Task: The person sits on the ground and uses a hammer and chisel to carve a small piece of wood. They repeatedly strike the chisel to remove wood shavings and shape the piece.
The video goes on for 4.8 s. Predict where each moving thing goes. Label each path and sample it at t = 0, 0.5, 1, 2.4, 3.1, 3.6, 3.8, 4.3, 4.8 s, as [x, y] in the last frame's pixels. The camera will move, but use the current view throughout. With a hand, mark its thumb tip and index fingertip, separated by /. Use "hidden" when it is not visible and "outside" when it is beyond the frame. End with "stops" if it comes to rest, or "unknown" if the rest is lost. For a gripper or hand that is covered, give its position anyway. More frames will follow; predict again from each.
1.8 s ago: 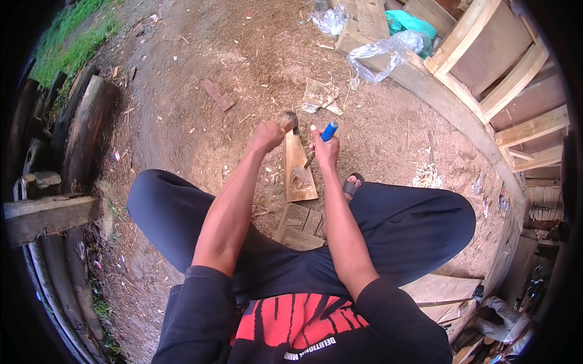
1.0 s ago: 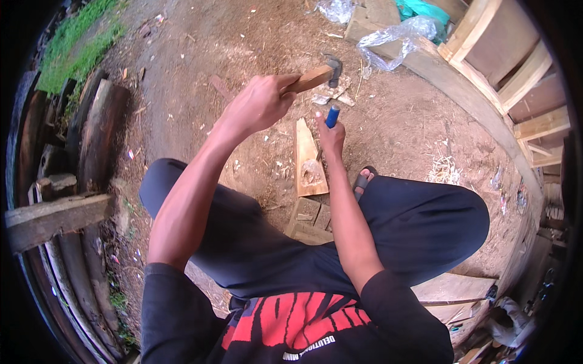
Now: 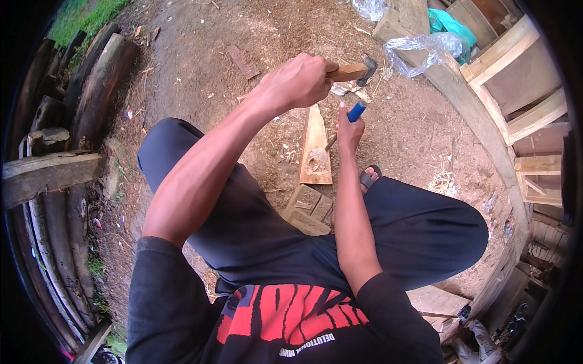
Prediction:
claw hammer with wooden handle: [346, 72] [360, 91] [369, 86] [378, 79] [389, 77] [379, 86] [389, 75] [374, 85] [372, 51]
chisel with blue handle: [348, 122] [349, 123] [350, 121] [356, 124] [358, 124] [342, 133] [342, 133] [348, 117] [336, 110]
left hand: [327, 80]/[332, 73] [340, 96]/[348, 87] [344, 91]/[354, 82] [358, 88]/[362, 83] [372, 87]/[367, 89] [365, 90]/[363, 92] [369, 88]/[367, 90] [359, 82]/[356, 82] [356, 58]/[356, 53]
right hand: [343, 104]/[340, 120] [344, 104]/[340, 116] [345, 104]/[341, 115] [354, 106]/[350, 115] [352, 108]/[352, 116] [351, 106]/[350, 113] [352, 106]/[351, 114] [343, 106]/[339, 115] [333, 99]/[328, 108]

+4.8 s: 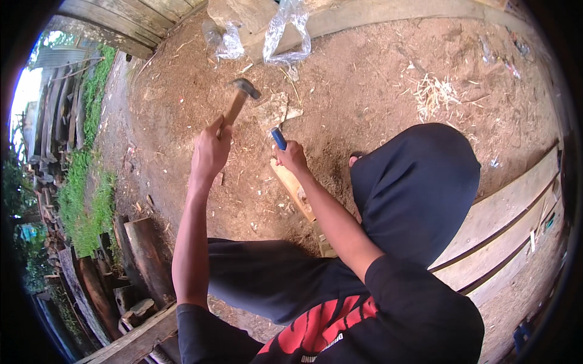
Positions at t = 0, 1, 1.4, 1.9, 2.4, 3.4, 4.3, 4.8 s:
claw hammer with wooden handle: [234, 109] [247, 107] [252, 120] [247, 107] [243, 106] [248, 110] [249, 126] [274, 175]
chisel with blue handle: [285, 150] [293, 149] [292, 148] [295, 146] [295, 144] [296, 144] stops
left hand: [229, 131]/[230, 123] [238, 127]/[241, 124] [240, 124]/[243, 126] [239, 124]/[244, 129] [238, 119]/[241, 129] [251, 120]/[248, 134] [245, 146]/[248, 145] [272, 185]/[273, 187]
right hand: [274, 146]/[278, 155] [277, 146]/[281, 152] [279, 145]/[283, 151] [281, 144]/[286, 150] [280, 143]/[285, 147] [281, 143]/[286, 147] stops

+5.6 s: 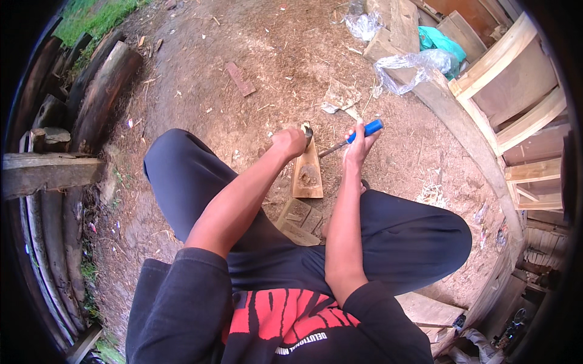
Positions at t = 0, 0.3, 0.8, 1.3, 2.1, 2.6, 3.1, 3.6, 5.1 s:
claw hammer with wooden handle: [306, 136] [307, 136] [306, 138] [306, 138] [304, 139] [303, 139] [335, 100] [367, 94] [367, 92]
chisel with blue handle: [353, 138] [353, 139] [352, 140] [345, 144] [342, 142] [346, 142] [341, 136] [337, 132] [333, 132]
left hand: [298, 141]/[295, 142] [300, 141]/[296, 140] [297, 141]/[295, 140] [297, 140]/[293, 140] [296, 140]/[293, 141] [295, 140]/[291, 140] [321, 108]/[323, 109] [355, 92]/[352, 97] [358, 86]/[355, 91]
right hand: [360, 121]/[366, 125] [360, 123]/[370, 125] [353, 132]/[363, 126] [348, 124]/[348, 129] [343, 121]/[339, 129] [350, 122]/[343, 132] [339, 122]/[336, 129] [334, 119]/[330, 129] [330, 121]/[327, 128]

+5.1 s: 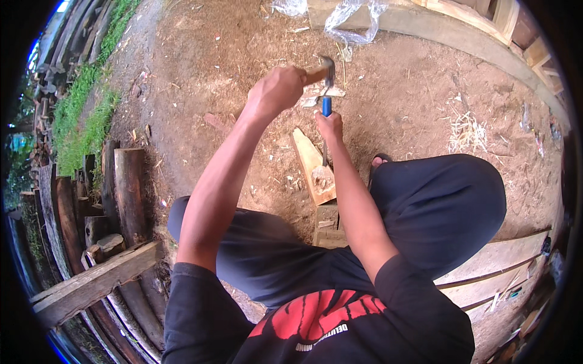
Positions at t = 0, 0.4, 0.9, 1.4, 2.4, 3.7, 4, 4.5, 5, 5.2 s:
claw hammer with wooden handle: [313, 76] [310, 61] [312, 77] [311, 73] [302, 64] [304, 72] [301, 73] [305, 86] [303, 88] [307, 94]
chisel with blue handle: [326, 121] [326, 121] [327, 122] [326, 121] [322, 121] [324, 123] [324, 123] [325, 124] [323, 124] [324, 135]
left hand: [298, 77]/[303, 82] [298, 75]/[302, 73] [297, 78]/[298, 85] [299, 83]/[303, 87] [294, 84]/[292, 86] [295, 92]/[294, 90] [293, 95]/[292, 93] [293, 97]/[290, 96] [292, 103]/[289, 102] [295, 107]/[295, 105]

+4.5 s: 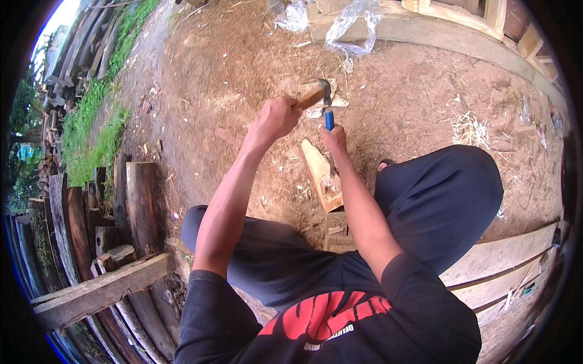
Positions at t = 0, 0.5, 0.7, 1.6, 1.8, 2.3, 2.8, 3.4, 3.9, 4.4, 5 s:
claw hammer with wooden handle: [310, 97] [308, 99] [312, 104] [284, 108] [284, 112] [289, 115] [309, 112] [324, 133] [310, 127] [306, 117] [306, 117]
chisel with blue handle: [331, 134] [329, 134] [331, 144] [341, 136] [340, 137] [341, 137] [344, 140] [338, 158] [341, 141] stops
left hand: [299, 108]/[296, 107] [298, 114]/[296, 113] [302, 117]/[301, 115] [275, 125]/[278, 127] [274, 130]/[276, 128] [277, 131]/[280, 128] [297, 127]/[298, 129] [311, 138]/[309, 138] [298, 137]/[298, 135] stops
right hand: [321, 125]/[323, 132] [320, 127]/[322, 136] [320, 134]/[323, 142] [328, 123]/[332, 127] [326, 123]/[330, 130] [328, 127]/[331, 131] [333, 133]/[330, 133] stops

